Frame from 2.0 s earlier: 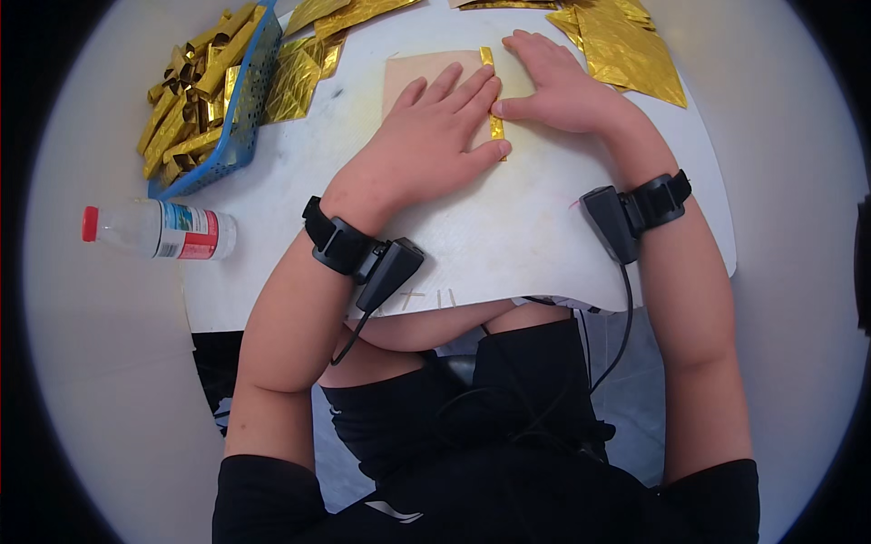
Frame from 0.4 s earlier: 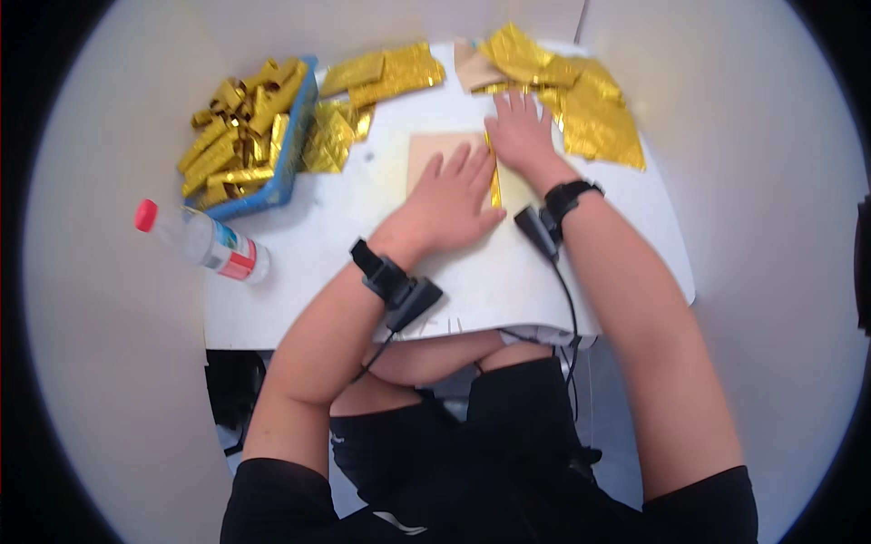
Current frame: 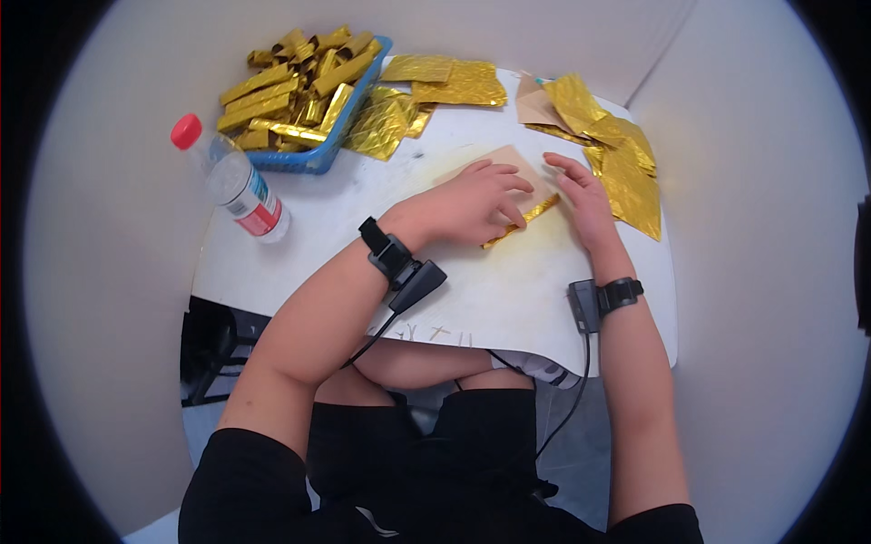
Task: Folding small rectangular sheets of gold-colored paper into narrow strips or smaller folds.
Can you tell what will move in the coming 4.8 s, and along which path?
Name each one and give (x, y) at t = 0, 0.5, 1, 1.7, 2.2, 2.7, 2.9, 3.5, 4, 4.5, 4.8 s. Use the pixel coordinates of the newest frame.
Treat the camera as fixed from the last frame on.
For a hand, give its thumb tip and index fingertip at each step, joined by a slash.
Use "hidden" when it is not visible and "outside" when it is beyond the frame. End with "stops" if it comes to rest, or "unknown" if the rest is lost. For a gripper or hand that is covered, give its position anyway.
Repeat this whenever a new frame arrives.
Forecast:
gold paper sheet with tan back: (501, 197) (513, 163) (526, 181) (533, 192) stops
left hand: (498, 233)/(522, 225) (479, 178)/(481, 171) (494, 201)/(495, 168) (486, 186)/(498, 154) (497, 190)/(497, 153) (498, 193)/(501, 152) (498, 193)/(502, 152) (505, 200)/(502, 146) (500, 221)/(500, 157) (501, 224)/(500, 159) (502, 230)/(499, 157)
right hand: (557, 180)/(545, 163) (543, 196)/(539, 181) (532, 206)/(526, 198) (514, 216)/(505, 206) (519, 205)/(514, 175) (516, 204)/(517, 165) (516, 205)/(518, 164) (522, 207)/(504, 175) stops

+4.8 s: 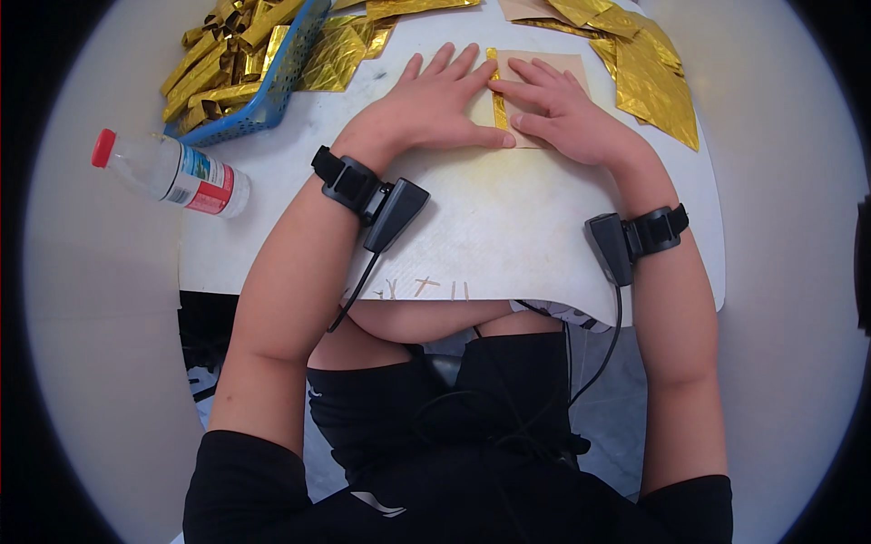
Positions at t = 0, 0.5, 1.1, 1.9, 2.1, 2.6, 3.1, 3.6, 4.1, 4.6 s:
gold paper sheet with tan back: (542, 101) (541, 100) (550, 99) (558, 102) (555, 102) (535, 101) (495, 87) (496, 74) stops
left hand: (501, 145)/(486, 60) (503, 153)/(484, 51) (515, 153)/(492, 54) (516, 153)/(489, 53) (507, 160)/(486, 63) (484, 113)/(488, 98) (469, 109)/(472, 94) (468, 111)/(469, 108) (470, 115)/(473, 111) (465, 103)/(451, 103)
right hand: (519, 118)/(494, 81) (515, 122)/(496, 84) (503, 85)/(535, 35) (499, 58)/(540, 28) (496, 54)/(539, 29) (542, 27)/(554, 27) (563, 128)/(546, 100) (557, 120)/(554, 101) (557, 119)/(555, 108) (553, 106)/(561, 108)

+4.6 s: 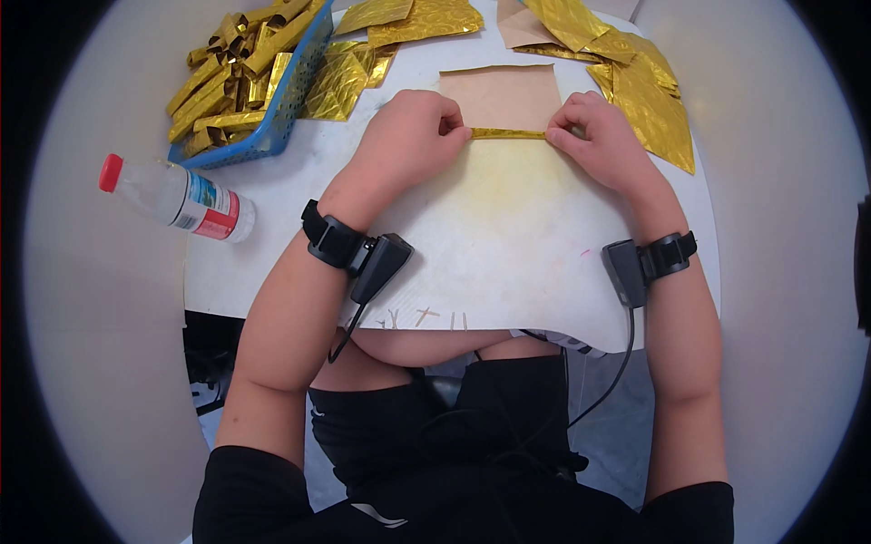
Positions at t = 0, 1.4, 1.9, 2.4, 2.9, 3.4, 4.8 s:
gold paper sheet with tan back: (499, 103) (498, 157) (502, 158) (500, 159) (496, 155) stops
left hand: (464, 134)/(451, 133) (517, 197)/(538, 167) (507, 185)/(524, 162) (514, 185)/(548, 168) (524, 187)/(541, 167) (528, 198)/(552, 163) (518, 199)/(541, 166)
right hand: (550, 135)/(558, 137) (561, 141)/(563, 129) (572, 142)/(566, 129) (567, 138)/(564, 131) (560, 131)/(564, 126) (556, 128)/(561, 126) (555, 124)/(558, 121)

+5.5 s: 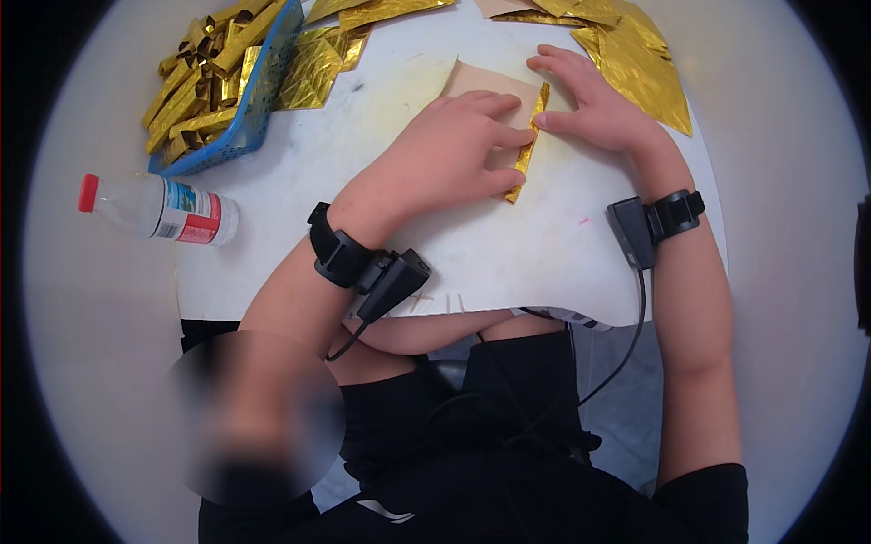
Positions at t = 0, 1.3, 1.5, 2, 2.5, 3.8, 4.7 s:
gold paper sheet with tan back: (482, 128) (467, 120) (465, 120) (467, 121) (468, 119) (493, 110) (498, 100)
left hand: (508, 178)/(527, 136) (507, 161)/(507, 113) (502, 167)/(504, 111) (501, 168)/(503, 108) (442, 93)/(445, 48) (444, 149)/(437, 129) (445, 150)/(436, 138)
right hand: (541, 121)/(534, 63) (524, 118)/(506, 66) (527, 126)/(504, 62) (530, 158)/(508, 69) (533, 158)/(514, 72) (558, 153)/(561, 128) (559, 151)/(564, 130)

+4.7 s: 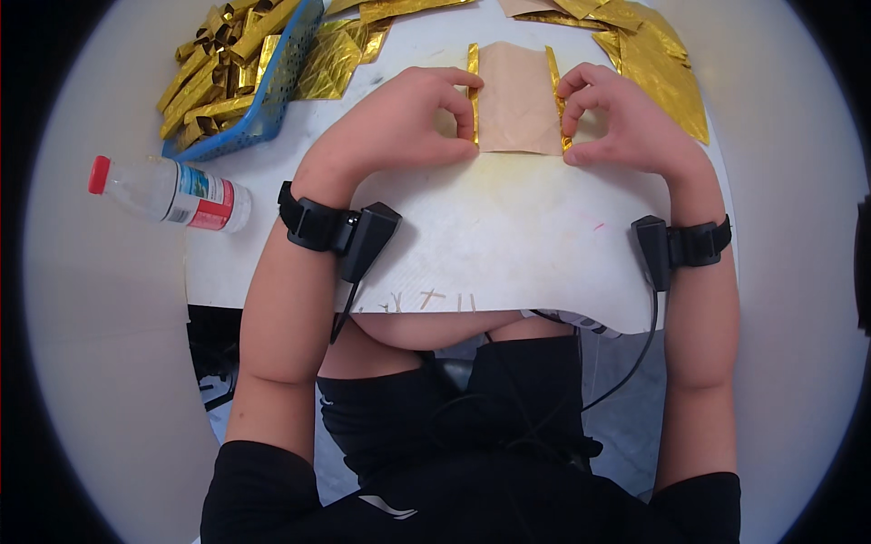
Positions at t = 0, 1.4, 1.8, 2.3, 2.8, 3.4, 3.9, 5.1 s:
gold paper sheet with tan back: (517, 99) (516, 95) (515, 90) (512, 91) (515, 90) (510, 89) (513, 85) (507, 79)
left hand: (462, 147)/(454, 135) (457, 114)/(452, 113) (464, 97)/(460, 99) (456, 124)/(455, 117) (454, 126)/(454, 118) (459, 125)/(451, 121) (460, 115)/(448, 117) (456, 105)/(451, 97)
right hand: (576, 154)/(582, 133) (574, 160)/(591, 129) (564, 156)/(590, 125) (570, 142)/(576, 132) (571, 137)/(574, 130) (561, 134)/(569, 128) (556, 126)/(565, 124) (560, 112)/(567, 110)

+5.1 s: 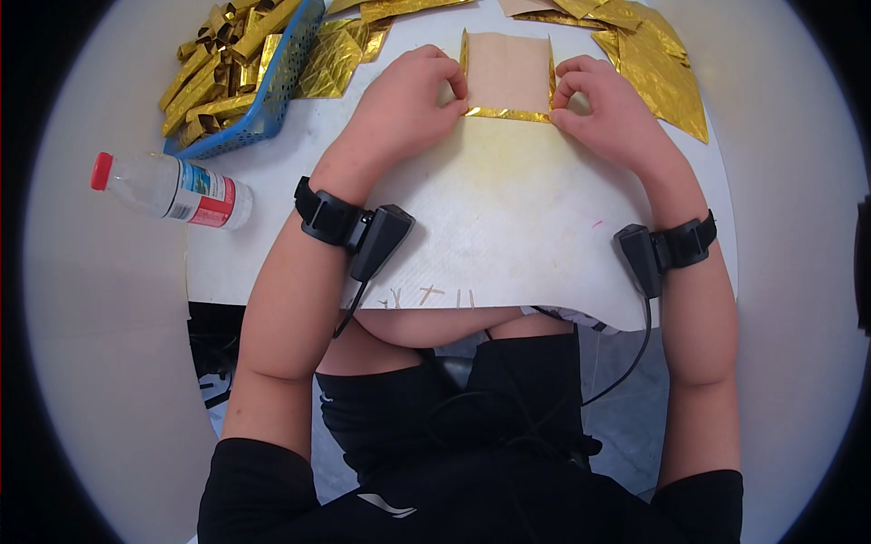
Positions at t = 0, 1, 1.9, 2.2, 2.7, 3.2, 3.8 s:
gold paper sheet with tan back: (508, 78) (518, 66) (537, 77) (538, 80) (561, 117) (558, 118) (559, 145)
left hand: (456, 104)/(452, 96) (518, 161)/(515, 105) (494, 116)/(476, 58) (502, 115)/(480, 56) (519, 159)/(510, 76) (523, 155)/(501, 58) (489, 148)/(514, 80)
right hand: (560, 111)/(567, 109) (563, 104)/(568, 104) (547, 144)/(524, 120) (549, 142)/(510, 105) (543, 142)/(494, 72) (548, 139)/(507, 63) (568, 107)/(535, 72)

